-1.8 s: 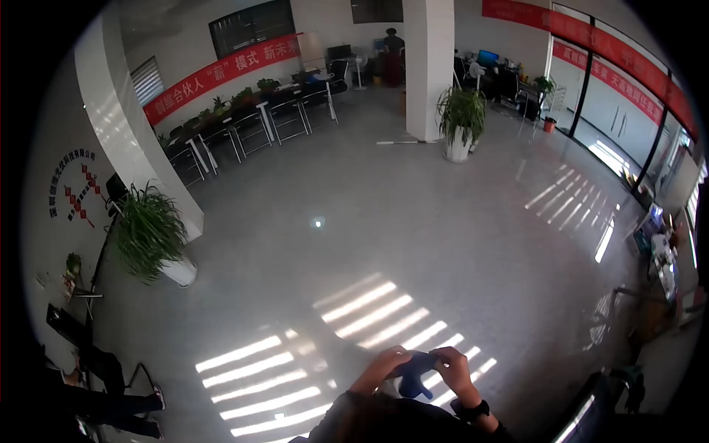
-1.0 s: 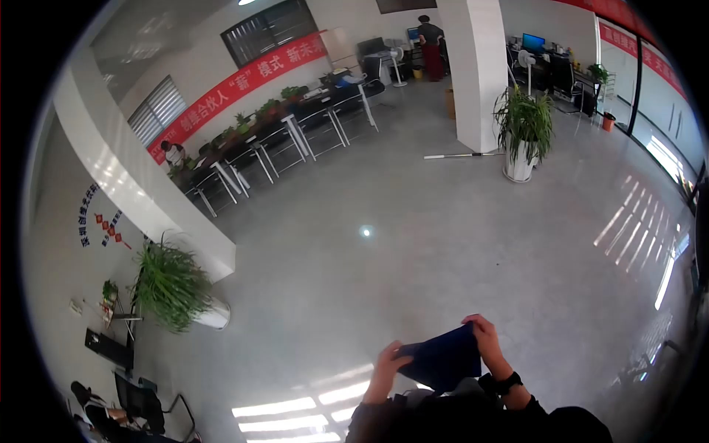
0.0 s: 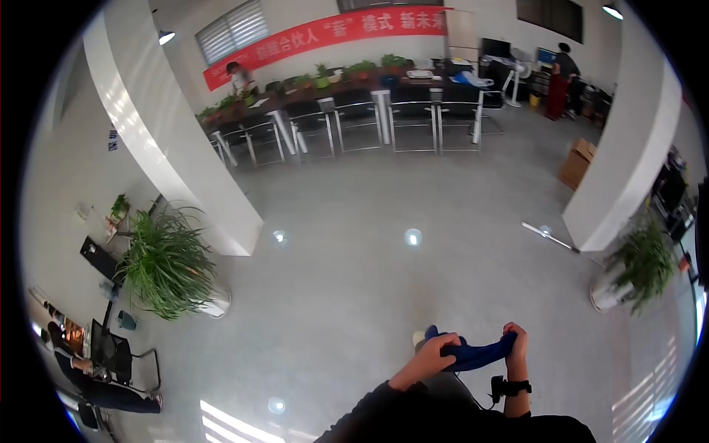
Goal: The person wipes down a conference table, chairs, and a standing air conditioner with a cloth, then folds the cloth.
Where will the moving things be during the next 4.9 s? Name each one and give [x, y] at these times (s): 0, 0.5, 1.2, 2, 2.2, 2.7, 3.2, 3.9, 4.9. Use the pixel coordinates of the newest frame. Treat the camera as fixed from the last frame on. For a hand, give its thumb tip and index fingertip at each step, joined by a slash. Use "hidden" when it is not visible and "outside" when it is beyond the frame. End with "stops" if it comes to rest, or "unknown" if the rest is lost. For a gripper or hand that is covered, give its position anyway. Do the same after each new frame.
blue cleaning cloth: [474, 354] [361, 209] [337, 119] [311, 106] [306, 94] [311, 91] [303, 65] [311, 88] [318, 87]
left hand: [453, 356]/[456, 346] [336, 225]/[334, 219] [319, 113]/[322, 108] [296, 115]/[297, 115] [296, 94]/[298, 95] [300, 93]/[302, 93] [293, 68]/[294, 67] [301, 93]/[303, 93] [318, 88]/[320, 85]
right hand: [511, 322]/[505, 330] [374, 177]/[369, 180] [357, 116]/[354, 120] [316, 94]/[315, 96] [313, 89]/[313, 92] [318, 89]/[318, 89] [312, 61]/[310, 59] [318, 84]/[319, 84] [320, 86]/[321, 84]

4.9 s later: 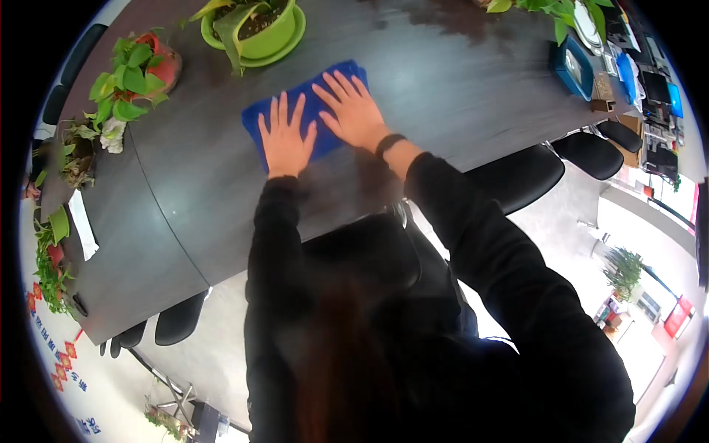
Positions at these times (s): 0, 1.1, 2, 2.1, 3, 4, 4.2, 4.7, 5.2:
blue cleaning cloth: [309, 116] [320, 154] [244, 139] [233, 129] [255, 179] [302, 219] [297, 229] [226, 275] [198, 219]
left hand: [313, 119]/[304, 91] [319, 151]/[294, 130] [245, 146]/[222, 129] [233, 134]/[211, 119] [258, 176]/[232, 159] [310, 217]/[279, 198] [302, 233]/[280, 212] [226, 280]/[207, 267] [201, 218]/[181, 204]
right hand: [322, 111]/[316, 83] [329, 148]/[327, 119] [252, 136]/[242, 108] [236, 124]/[229, 97] [265, 175]/[254, 148] [322, 226]/[314, 199] [310, 236]/[305, 206] [231, 282]/[226, 250] [202, 227]/[193, 196]

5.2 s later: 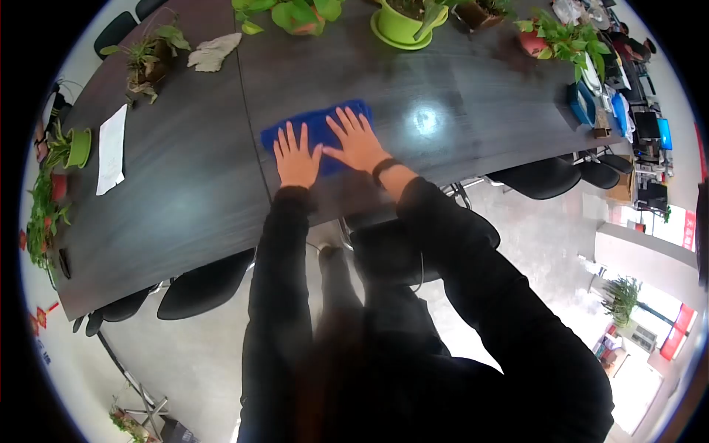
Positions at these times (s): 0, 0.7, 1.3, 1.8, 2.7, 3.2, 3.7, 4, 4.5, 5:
blue cleaning cloth: [320, 140] [312, 60] [307, 131] [303, 213] [252, 72] [253, 72] [304, 160] [340, 196] [323, 106] [310, 52]
left hand: [319, 142]/[304, 120] [314, 56]/[305, 40] [306, 127]/[294, 108] [303, 218]/[287, 198] [251, 70]/[241, 57] [250, 68]/[239, 55] [302, 158]/[287, 138] [339, 198]/[322, 176] [322, 105]/[308, 85] [310, 49]/[296, 35]
right hand: [324, 147]/[328, 114] [317, 60]/[320, 41] [309, 129]/[318, 102] [310, 222]/[312, 190] [253, 71]/[258, 51] [252, 67]/[259, 48] [309, 164]/[311, 137] [348, 208]/[349, 179] [328, 113]/[333, 88] [315, 50]/[320, 34]

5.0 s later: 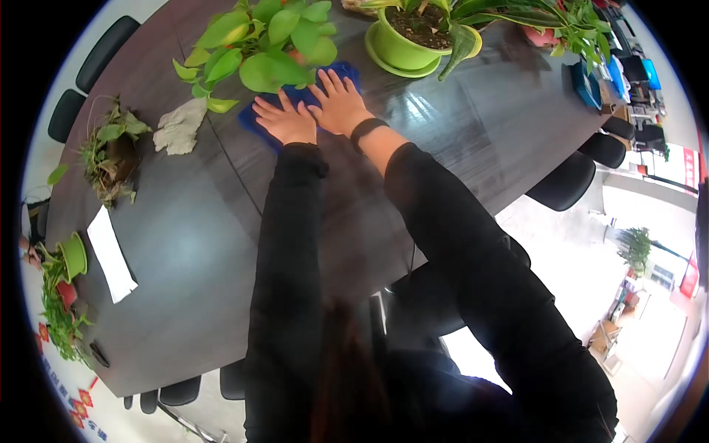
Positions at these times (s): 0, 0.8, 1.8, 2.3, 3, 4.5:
blue cleaning cloth: [304, 105] [339, 194] [429, 159] [422, 98] [425, 196] outside
left hand: [301, 99]/[278, 84] [332, 185]/[311, 165] [421, 159]/[418, 133] [418, 95]/[412, 71] [420, 195]/[414, 172] outside
right hand: [310, 104]/[310, 78] [346, 198]/[349, 166] [431, 167]/[451, 135] unknown

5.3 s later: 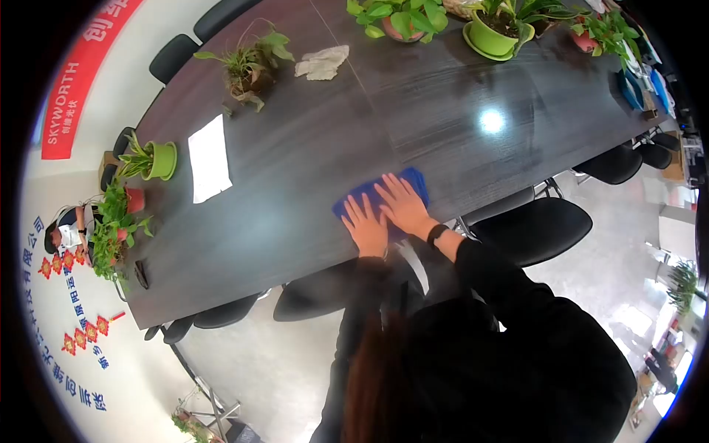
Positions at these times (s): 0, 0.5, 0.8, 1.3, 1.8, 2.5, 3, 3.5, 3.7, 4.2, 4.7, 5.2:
blue cleaning cloth: [382, 205] [336, 133] [320, 113] [327, 127] [359, 229] [287, 161] [270, 119] [281, 143] [297, 183] [298, 242] [257, 181] [248, 152]
left hand: [383, 206]/[363, 188] [334, 134]/[315, 120] [319, 109]/[302, 99] [326, 123]/[308, 113] [360, 227]/[341, 210] [289, 160]/[271, 152] [268, 119]/[253, 113] [279, 139]/[262, 132] [298, 178]/[279, 166] [304, 242]/[285, 230] [261, 179]/[243, 172] [248, 150]/[233, 145]
right hand: [384, 203]/[378, 181] [332, 128]/[327, 112] unknown

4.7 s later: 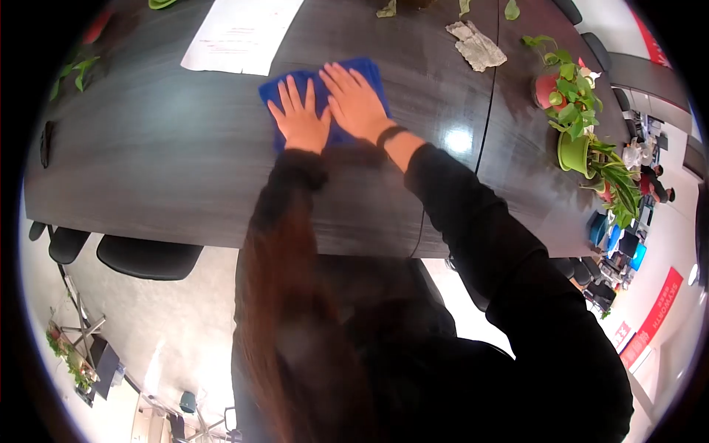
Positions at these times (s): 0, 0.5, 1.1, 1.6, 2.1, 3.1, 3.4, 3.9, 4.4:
blue cleaning cloth: [327, 105] [331, 52] [322, 160] [386, 244] [457, 184] [436, 113] [324, 141] [265, 210] [394, 234]
left hand: [328, 103]/[309, 75] [329, 48]/[311, 25] [315, 162]/[293, 140] [383, 242]/[363, 224] [454, 180]/[452, 153] [443, 110]/[443, 84] [325, 138]/[319, 106] [257, 220]/[234, 206] [390, 233]/[369, 217]
right hand: [329, 96]/[323, 71] [335, 40]/[338, 19] [320, 160]/[321, 130] [392, 249]/[397, 227] [468, 181]/[479, 160] [445, 110]/[463, 98] [333, 138]/[349, 113] [259, 215]/[252, 187] [403, 235]/[401, 216]

